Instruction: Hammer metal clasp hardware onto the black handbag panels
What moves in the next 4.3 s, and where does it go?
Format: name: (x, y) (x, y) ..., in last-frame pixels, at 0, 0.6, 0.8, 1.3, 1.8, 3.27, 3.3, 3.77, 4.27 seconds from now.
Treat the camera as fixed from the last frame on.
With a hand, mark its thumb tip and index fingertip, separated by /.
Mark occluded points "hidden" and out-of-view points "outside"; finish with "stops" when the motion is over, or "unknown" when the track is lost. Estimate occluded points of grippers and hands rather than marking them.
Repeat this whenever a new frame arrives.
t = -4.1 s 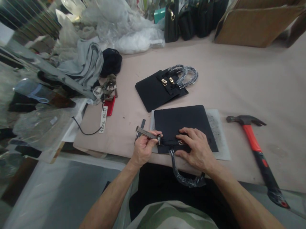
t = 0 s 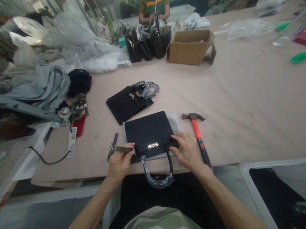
wide two-pronged metal punch: (123, 149) (152, 132) (152, 134) (154, 134) (151, 132) (158, 144) (158, 144) (159, 141) (163, 139)
left hand: (132, 150)/(133, 148) (159, 137)/(160, 135) (160, 139)/(160, 137) (161, 139)/(161, 137) (159, 138)/(160, 135) (164, 143)/(165, 142) (164, 143)/(165, 142) (164, 141)/(166, 140) (166, 142)/(167, 140)
right hand: (171, 145)/(171, 137) (166, 149)/(170, 141) (168, 149)/(170, 143) (169, 149)/(170, 145) (172, 152)/(166, 150) (173, 153)/(166, 148) (173, 153)/(166, 148) (173, 152)/(167, 148) (197, 144)/(200, 139)

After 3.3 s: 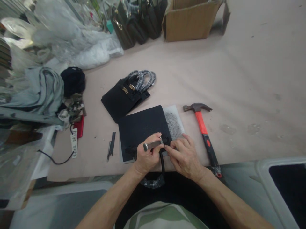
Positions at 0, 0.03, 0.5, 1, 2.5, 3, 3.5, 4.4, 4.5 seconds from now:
claw hammer with red and black handle: (205, 135) (205, 135) (205, 135) (205, 137) hidden (210, 135) (198, 140) stops
wide two-pronged metal punch: (153, 145) (152, 145) (154, 141) (158, 139) (164, 137) (163, 135) (108, 125) (85, 146) (85, 146)
left hand: (160, 143)/(162, 142) (160, 143)/(162, 142) (161, 141)/(163, 140) (163, 142)/(164, 139) (164, 142)/(165, 145) (166, 142)/(165, 142) (118, 122)/(125, 122) (127, 154)/(133, 152) (128, 154)/(133, 152)
right hand: (172, 152)/(164, 148) (172, 152)/(164, 147) (172, 152)/(165, 148) (202, 140)/(205, 134) (247, 194)/(259, 195) (207, 130)/(210, 128) (165, 149)/(161, 137) (165, 144)/(156, 140) (166, 143)/(158, 141)

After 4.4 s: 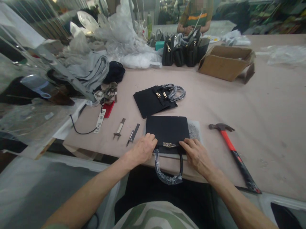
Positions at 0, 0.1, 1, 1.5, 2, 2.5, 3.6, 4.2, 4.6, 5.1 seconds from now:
flat narrow dark metal punch: (135, 132) (135, 132) (135, 132) (135, 132) (135, 132) (135, 132) (153, 129) (155, 131) (155, 132) (158, 135)
thin round metal punch: (130, 137) (130, 137) (132, 134) (133, 133) (132, 132) (132, 127) (125, 130) stops
left hand: (151, 146)/(156, 146) (153, 146)/(156, 146) (135, 135)/(138, 134) (134, 137)/(132, 135) (134, 134)/(132, 135) (131, 127)/(132, 128) (156, 132)/(155, 130) (161, 133)/(156, 131) (158, 136)/(160, 135) (161, 137)/(164, 136)
right hand: (188, 148)/(179, 143) (188, 148)/(180, 144) (175, 154)/(177, 142) (171, 151)/(175, 138) stops

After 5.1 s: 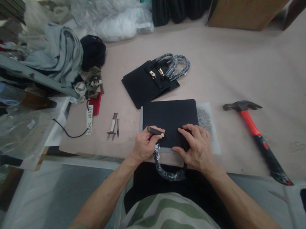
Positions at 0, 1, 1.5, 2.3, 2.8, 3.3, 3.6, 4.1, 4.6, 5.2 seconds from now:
claw hammer with red and black handle: (257, 135) (257, 135) (257, 135) (257, 135) (258, 137) (252, 148) (277, 159) (243, 171) (256, 138) (243, 133)
flat narrow dark metal punch: (155, 132) (159, 133) (157, 132) (163, 132) (163, 129) (165, 131) (168, 131) (169, 133) (167, 130) (166, 133)
left hand: (159, 134)/(163, 132) (164, 135)/(167, 134) (163, 134)/(167, 133) (166, 136)/(169, 135) (166, 136)/(170, 135) (166, 137)/(170, 136) stops
right hand: (173, 146)/(179, 130) (172, 146)/(178, 130) (173, 146)/(179, 131) (176, 147)/(180, 131) (248, 139)/(253, 134) (242, 138)/(246, 146) (256, 165)/(254, 164) (244, 190)/(260, 200) (253, 144)/(254, 159) (177, 143)/(180, 132)

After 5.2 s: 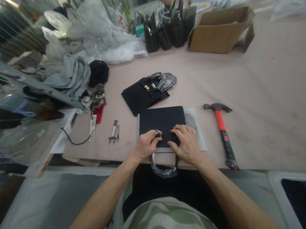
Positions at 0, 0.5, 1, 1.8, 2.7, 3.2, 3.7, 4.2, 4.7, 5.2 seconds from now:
claw hammer with red and black handle: (223, 132) (223, 132) (223, 132) (223, 132) (223, 132) (223, 132) (223, 132) (223, 132) (222, 130) (230, 126)
flat narrow dark metal punch: (158, 133) (152, 132) (156, 133) (159, 129) (152, 126) (157, 129) (159, 129) (163, 134) (165, 132) (166, 131)
left hand: (159, 137)/(162, 136) (156, 134)/(158, 132) (159, 135)/(162, 134) (162, 134)/(164, 134) (157, 130)/(158, 129) (161, 133)/(163, 133) (162, 135)/(164, 135) (164, 137)/(167, 136) stops
right hand: (168, 142)/(170, 133) (169, 141)/(170, 133) (169, 142)/(170, 132) (169, 144)/(171, 135) (172, 143)/(171, 135) (172, 143)/(171, 135) (172, 142)/(172, 135) (173, 142)/(173, 135) (211, 135)/(216, 127) (217, 124)/(220, 130)

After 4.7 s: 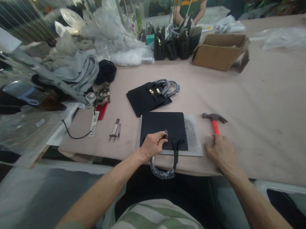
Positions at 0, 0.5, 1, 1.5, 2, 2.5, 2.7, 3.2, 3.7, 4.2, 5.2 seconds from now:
claw hammer with red and black handle: (218, 139) (227, 134) (222, 140) (219, 144) (217, 143) (217, 143) (217, 143) (217, 143) (217, 143) (217, 143) (220, 145)
flat narrow dark metal punch: (166, 134) (167, 134) (167, 134) (168, 136) (160, 130) (129, 124) (126, 128) stops
thin round metal punch: (120, 131) (120, 131) (120, 131) (120, 131) (120, 131) (119, 130) (119, 130) (119, 128) (122, 125) (159, 130) (164, 135)
left hand: (165, 139)/(168, 139) (165, 139)/(168, 139) (165, 140)/(168, 140) (166, 140)/(168, 139) (163, 133)/(163, 132) (126, 125)/(126, 125) (122, 123)/(122, 123) (121, 126)/(117, 127) (126, 120)/(124, 121) (163, 130)/(161, 131) (164, 136)/(167, 139)
right hand: (207, 142)/(212, 136) (216, 131)/(218, 137) unknown

